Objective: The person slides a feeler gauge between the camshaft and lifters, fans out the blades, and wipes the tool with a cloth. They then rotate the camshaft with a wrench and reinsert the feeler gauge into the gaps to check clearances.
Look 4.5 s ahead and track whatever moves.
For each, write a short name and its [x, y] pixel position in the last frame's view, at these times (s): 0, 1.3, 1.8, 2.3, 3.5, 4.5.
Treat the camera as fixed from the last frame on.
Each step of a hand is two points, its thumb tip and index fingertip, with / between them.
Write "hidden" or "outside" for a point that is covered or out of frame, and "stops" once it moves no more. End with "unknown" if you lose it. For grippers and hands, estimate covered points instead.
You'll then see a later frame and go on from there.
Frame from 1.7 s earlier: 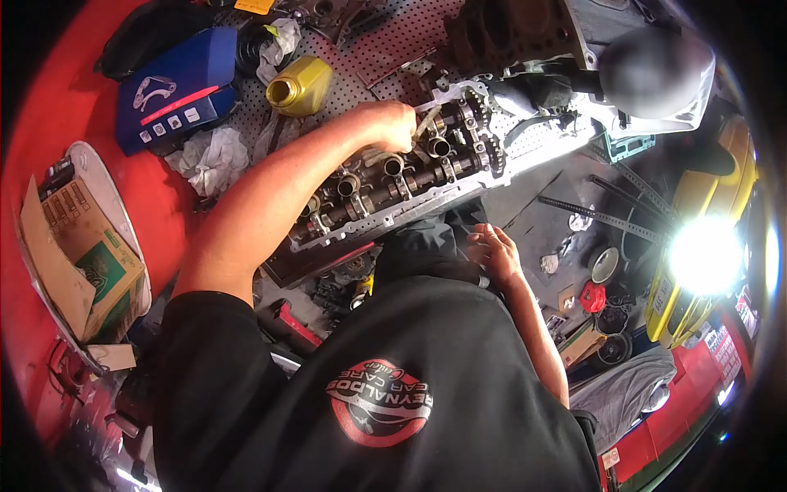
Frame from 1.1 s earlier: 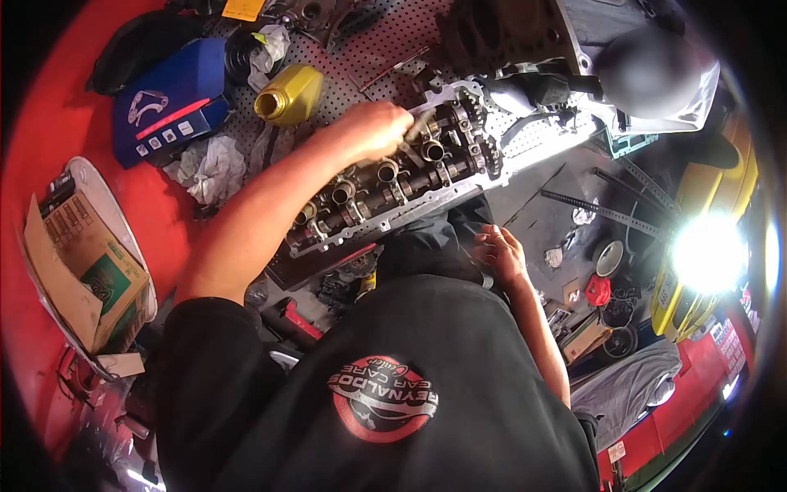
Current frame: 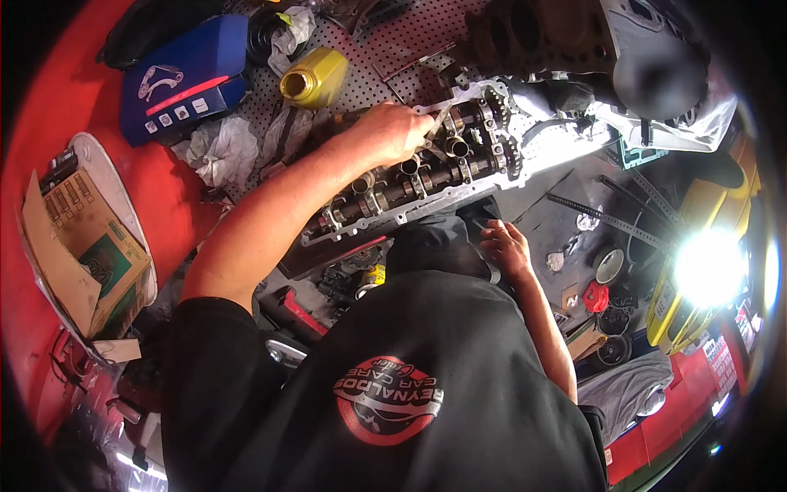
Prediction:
metal feeler gauge set: [428, 139] [486, 196] [617, 292] [648, 297] [674, 253] [685, 245]
left hand: [416, 141]/[416, 134] [472, 190]/[476, 187] [619, 286]/[619, 283] [644, 312]/[641, 303] [668, 271]/[668, 259] [690, 241]/[695, 230]
right hand: [498, 221]/[488, 224] [542, 224]/[534, 206] [615, 299]/[623, 272] [645, 311]/[639, 294] [676, 258]/[673, 250] [687, 233]/[682, 231]

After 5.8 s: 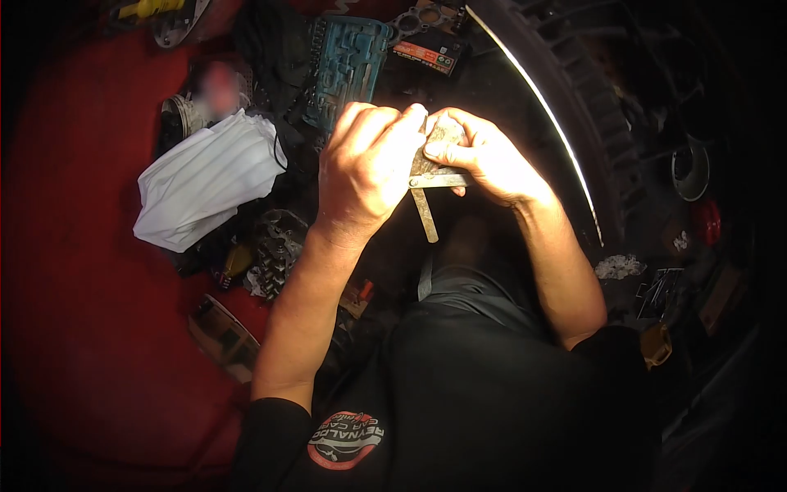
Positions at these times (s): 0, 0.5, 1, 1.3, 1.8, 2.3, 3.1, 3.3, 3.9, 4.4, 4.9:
metal feeler gauge set: [421, 178] [419, 208] [443, 209] [442, 208] [440, 212] [445, 210] [451, 178] [464, 184] [477, 195] [449, 188] [455, 178]
left hand: [411, 131]/[416, 110] [407, 152]/[397, 152] [420, 170]/[411, 159] [406, 172]/[400, 162] [430, 168]/[432, 155] [444, 166]/[454, 145] [404, 190]/[392, 168] [444, 234]/[439, 231] [447, 252]/[442, 254] [404, 215]/[402, 164] [452, 216]/[450, 203]
right hand: [429, 150]/[424, 136] [438, 185]/[432, 166] [469, 191]/[464, 172] [471, 187]/[464, 169] [466, 194]/[461, 178] [466, 192]/[463, 178] [483, 169]/[474, 156] [485, 171]/[476, 158] [482, 186]/[475, 171] [471, 183]/[474, 164] [464, 186]/[464, 168]

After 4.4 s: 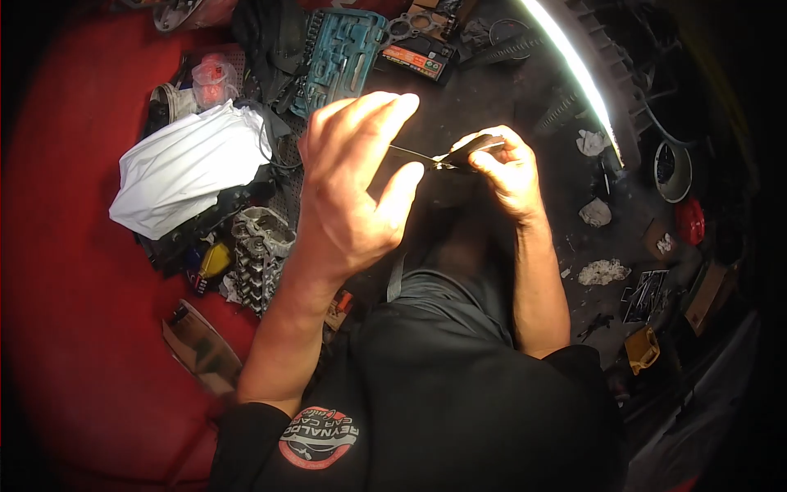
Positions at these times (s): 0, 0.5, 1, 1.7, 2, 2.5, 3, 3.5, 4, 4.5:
metal feeler gauge set: [445, 161] [455, 141] [415, 162] [393, 157] [380, 141] [382, 136] [379, 151] [384, 141] [374, 161] [388, 162]
left hand: [406, 167]/[410, 101] [456, 175]/[453, 161] [452, 216]/[458, 196] [434, 217]/[436, 202] [405, 198]/[410, 177] [384, 211]/[357, 157] [390, 180]/[354, 139] [337, 186]/[335, 171] [316, 149]/[320, 141] [350, 143]/[350, 130]
right hand: [468, 156]/[471, 138] [463, 154]/[463, 136] [451, 165]/[442, 145] [434, 162]/[427, 141] [427, 145]/[412, 129] [432, 129]/[420, 125] [433, 141]/[420, 134] [436, 131]/[422, 124] [425, 131]/[410, 125] [435, 133]/[421, 128]

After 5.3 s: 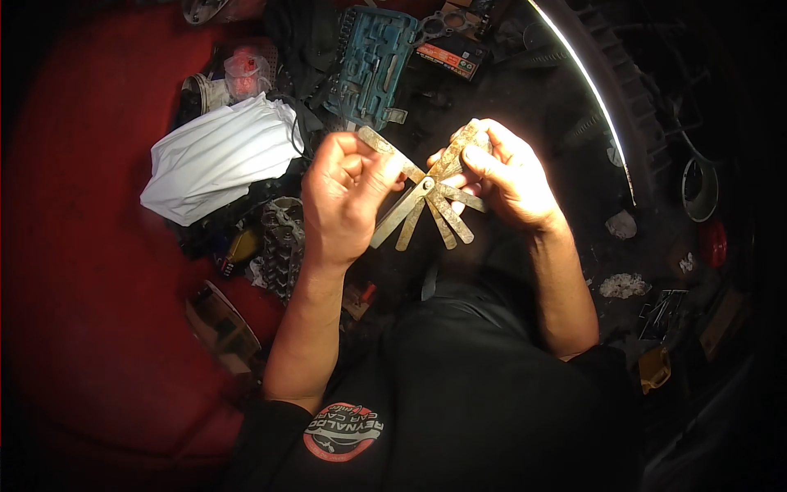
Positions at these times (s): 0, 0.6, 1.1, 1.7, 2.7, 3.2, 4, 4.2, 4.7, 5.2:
metal feeler gauge set: [429, 184] [456, 168] [469, 162] [458, 159] [446, 162] [440, 164] [420, 180] [419, 170] [416, 144] [409, 146]
left hand: [390, 159]/[382, 142] [382, 150]/[385, 147] [416, 138]/[412, 143] [395, 143]/[405, 142] [407, 115]/[413, 120] [425, 112]/[431, 113] [420, 120]/[416, 112] [407, 111]/[401, 112] [352, 149]/[348, 143] [337, 160]/[333, 159]
right hand: [474, 150]/[456, 140] [490, 134]/[479, 127] [503, 135]/[496, 129] [493, 134]/[486, 130] [465, 122]/[459, 122] [463, 128]/[453, 125] [438, 145]/[426, 137] [445, 135]/[435, 129] [461, 125]/[459, 113] [457, 121]/[459, 112]

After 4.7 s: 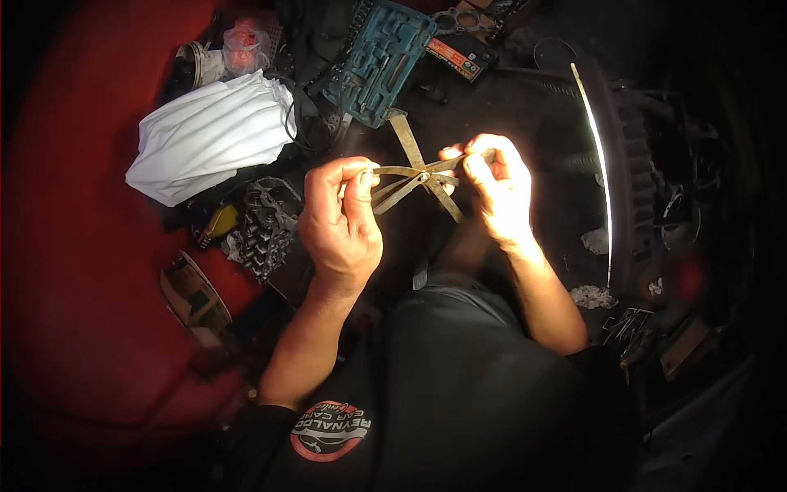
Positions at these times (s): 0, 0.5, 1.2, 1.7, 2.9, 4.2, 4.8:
metal feeler gauge set: [424, 176] [416, 175] [429, 185] [406, 189] [480, 213] [498, 208] [474, 196]
left hand: [362, 173]/[359, 167] [345, 181]/[340, 179] [374, 225]/[373, 229] [371, 161]/[361, 139] [473, 172]/[467, 145] [449, 183]/[448, 173] [411, 157]/[415, 146]
right hand: [469, 160]/[469, 147] [465, 154]/[468, 143] [476, 162]/[474, 148] [445, 162]/[441, 137] [508, 180]/[504, 165] [525, 159]/[513, 134] [507, 152]/[491, 138]

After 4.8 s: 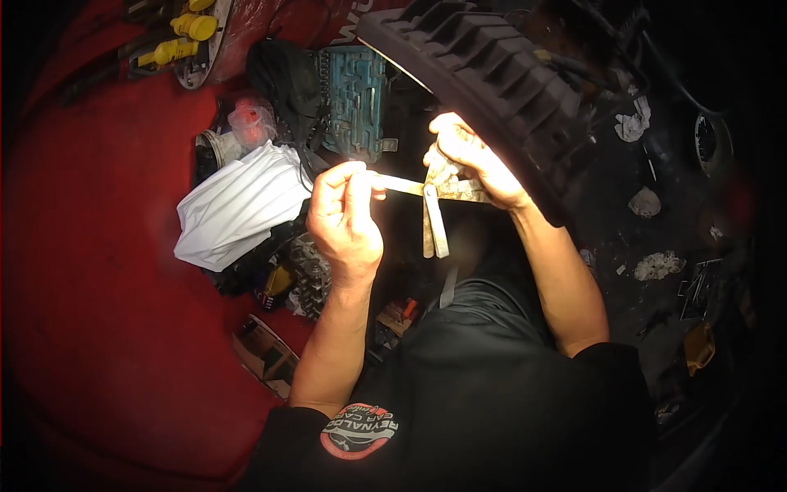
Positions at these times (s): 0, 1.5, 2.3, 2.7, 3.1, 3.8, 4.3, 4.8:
metal feeler gauge set: [432, 191] [348, 250] [335, 350] [327, 353] [309, 342] [300, 348] [294, 345] [294, 345]
left hand: [359, 177]/[360, 167] [337, 211]/[338, 207] [310, 335]/[307, 328] [304, 337]/[300, 335] [290, 334]/[286, 331] [287, 337]/[281, 335] [280, 332]/[278, 330] [278, 331]/[278, 329]
right hand: [442, 136]/[429, 131] [340, 227]/[352, 215] [319, 337]/[323, 319] [305, 338]/[311, 333] [290, 323]/[294, 323] [288, 324]/[294, 327] stops

